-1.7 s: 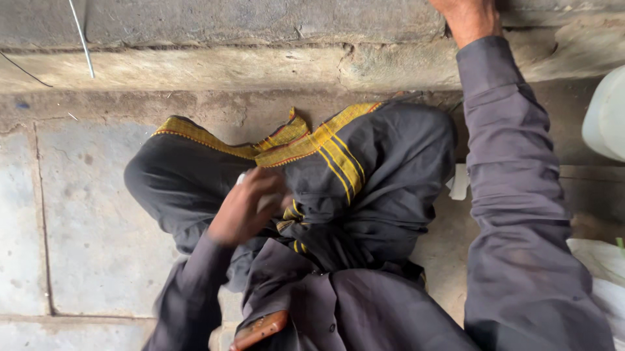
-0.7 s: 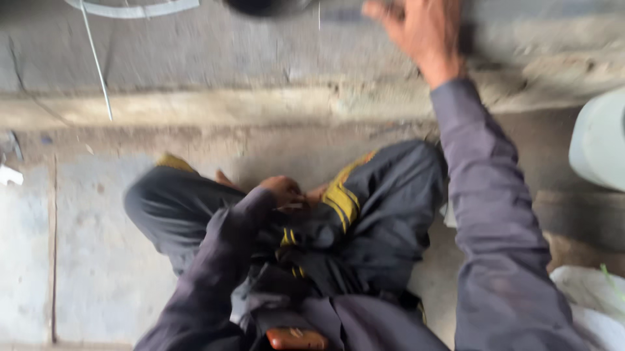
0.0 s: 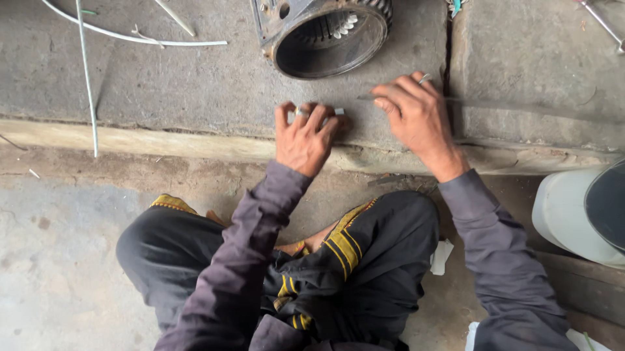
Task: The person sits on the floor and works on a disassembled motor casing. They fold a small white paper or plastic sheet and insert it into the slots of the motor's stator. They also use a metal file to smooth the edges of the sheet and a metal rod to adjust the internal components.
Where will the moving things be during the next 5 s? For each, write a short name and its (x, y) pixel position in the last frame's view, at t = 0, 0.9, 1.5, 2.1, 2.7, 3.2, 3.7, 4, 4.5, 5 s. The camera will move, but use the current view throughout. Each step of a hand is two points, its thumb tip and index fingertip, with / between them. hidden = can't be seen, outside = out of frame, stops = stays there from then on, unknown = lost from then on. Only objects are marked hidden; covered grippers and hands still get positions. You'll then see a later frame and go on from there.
long flat steel ruler: (498, 105) (525, 106) (528, 115) (440, 102) (509, 93) (532, 107) (508, 115) (482, 105) (471, 97) (489, 98)
small white insulation sheet: (314, 113) (332, 114) (339, 113) (309, 107) (313, 106) (324, 112) (319, 111) stops
left hand: (332, 128)/(338, 115) (367, 140)/(358, 107) (348, 141)/(359, 114) (323, 140)/(333, 113) (320, 140)/(337, 111) (334, 146)/(345, 117) (336, 150)/(340, 116) (340, 147)/(335, 114) stops
right hand: (376, 99)/(378, 91) (386, 97)/(385, 93) (386, 102)/(388, 97) (335, 108)/(333, 95) (345, 101)/(341, 90) (351, 100)/(349, 92) (348, 98)/(347, 95) (339, 98)/(340, 93) (340, 108)/(339, 100) (348, 95)/(351, 88)

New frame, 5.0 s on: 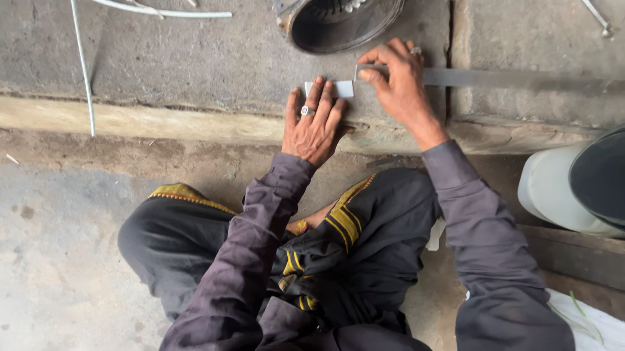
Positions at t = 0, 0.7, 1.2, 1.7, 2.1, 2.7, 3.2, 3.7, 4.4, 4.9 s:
long flat steel ruler: (503, 79) (479, 65) (495, 69) (478, 60) (489, 61) (533, 106) (515, 89) stops
small white insulation sheet: (329, 89) (326, 89) (328, 89) (324, 90) (325, 85) (353, 143) (361, 173) (361, 171) (359, 175) (356, 175)
left hand: (350, 129)/(342, 98) (350, 127)/(345, 91) (349, 128)/(343, 92) (347, 125)/(351, 93) (343, 119)/(350, 89) (343, 138)/(341, 123) (348, 173)/(350, 161) (354, 169)/(356, 157) (354, 178)/(355, 168) (353, 193)/(351, 177)
right hand: (359, 75)/(363, 68) (349, 82)/(353, 76) (354, 87)/(357, 81) (350, 86)/(357, 75) (350, 69)/(356, 59) (391, 83)/(391, 77) (384, 167)/(371, 164) (368, 168)/(374, 148) (369, 172)/(375, 168) (363, 189)/(366, 181)

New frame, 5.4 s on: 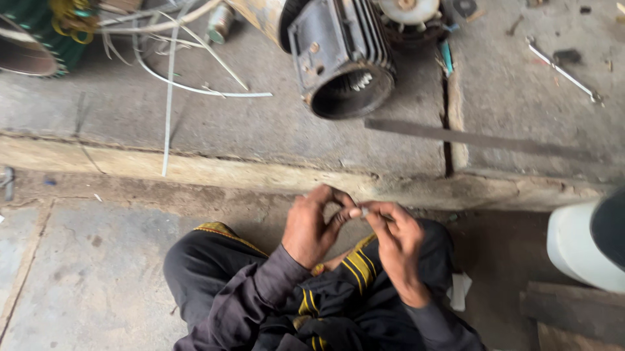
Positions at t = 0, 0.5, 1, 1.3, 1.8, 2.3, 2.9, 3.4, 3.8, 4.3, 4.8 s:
long flat steel ruler: (483, 141) (483, 141) (483, 141) (489, 138) (484, 136) (467, 130) (455, 126) (479, 148) (460, 125) (465, 127) (467, 132)
small white insulation sheet: (361, 211) (346, 171) (343, 158) (341, 152) (339, 142) stops
left hand: (358, 213)/(347, 203) (347, 167)/(343, 154) (344, 151)/(340, 148) (354, 140)/(343, 122) (352, 157)/(351, 142) (366, 176)/(352, 145) (368, 177)/(351, 145) (369, 178)/(353, 149) (358, 176)/(349, 142) (359, 179)/(350, 142) (360, 182)/(351, 146)
right hand: (367, 210)/(366, 208) (356, 173)/(350, 169) (374, 154)/(375, 146) (378, 136)/(381, 121) (373, 135)/(376, 126) (361, 140)/(361, 132) (358, 132)/(360, 125) (361, 140)/(365, 135) (360, 139)/(361, 131) (359, 141)/(366, 132) (363, 142)/(366, 136)

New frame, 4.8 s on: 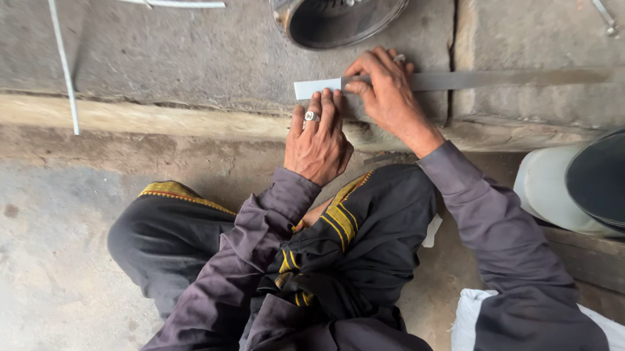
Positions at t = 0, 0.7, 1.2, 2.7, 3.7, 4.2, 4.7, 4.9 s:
long flat steel ruler: (488, 79) (492, 68) (480, 73) (502, 87) stops
small white insulation sheet: (318, 88) (319, 82) (312, 81) (371, 171) (361, 225) (347, 207) (341, 219) (345, 227)
left hand: (343, 137)/(334, 90) (346, 135)/(336, 87) (334, 124)/(334, 83) (355, 156)/(361, 145) (354, 217)/(351, 205) (321, 212)/(321, 196) (315, 211)/(316, 197) (321, 217)/(320, 187)
right hand: (348, 83)/(352, 75) (350, 81)/(356, 75) (340, 71)/(348, 65) (394, 173)/(364, 160) (376, 216)/(365, 212) (370, 210)/(358, 205) (365, 221)/(364, 207) (370, 234)/(372, 221)

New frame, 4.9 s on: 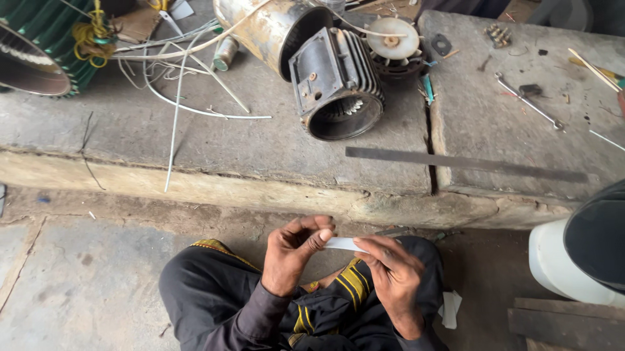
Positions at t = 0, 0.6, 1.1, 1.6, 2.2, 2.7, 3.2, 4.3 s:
left hand: (325, 234)/(326, 217) (329, 241)/(329, 216) (342, 261)/(336, 226) (343, 255)/(334, 222) (349, 261)/(342, 227) (330, 253)/(328, 239) (322, 248)/(322, 230) (330, 243)/(329, 232)
right hand: (363, 249)/(362, 236) (351, 261)/(354, 247) (346, 264)/(347, 245) (345, 261)/(348, 243) (351, 263)/(350, 250) (343, 257)/(342, 241) (336, 249)/(340, 232) (337, 244)/(341, 228)

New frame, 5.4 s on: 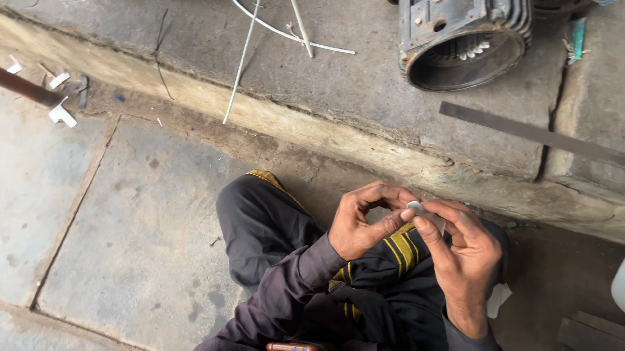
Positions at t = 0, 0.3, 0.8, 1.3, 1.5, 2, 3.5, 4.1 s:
small white insulation sheet: (424, 214) (434, 213) (465, 135) (473, 85) (474, 82) (461, 103) (421, 162) (427, 163)
left hand: (408, 218)/(413, 203) (412, 218)/(417, 194) (383, 58)/(382, 45) (385, 66)/(385, 53) (387, 67)/(383, 59) unknown
right hand: (419, 221)/(428, 204) (426, 217)/(437, 199) (465, 142)/(469, 133) (462, 73)/(467, 69) (462, 72)/(471, 71) (448, 97)/(465, 87) (419, 166)/(431, 161) (429, 169)/(437, 162)

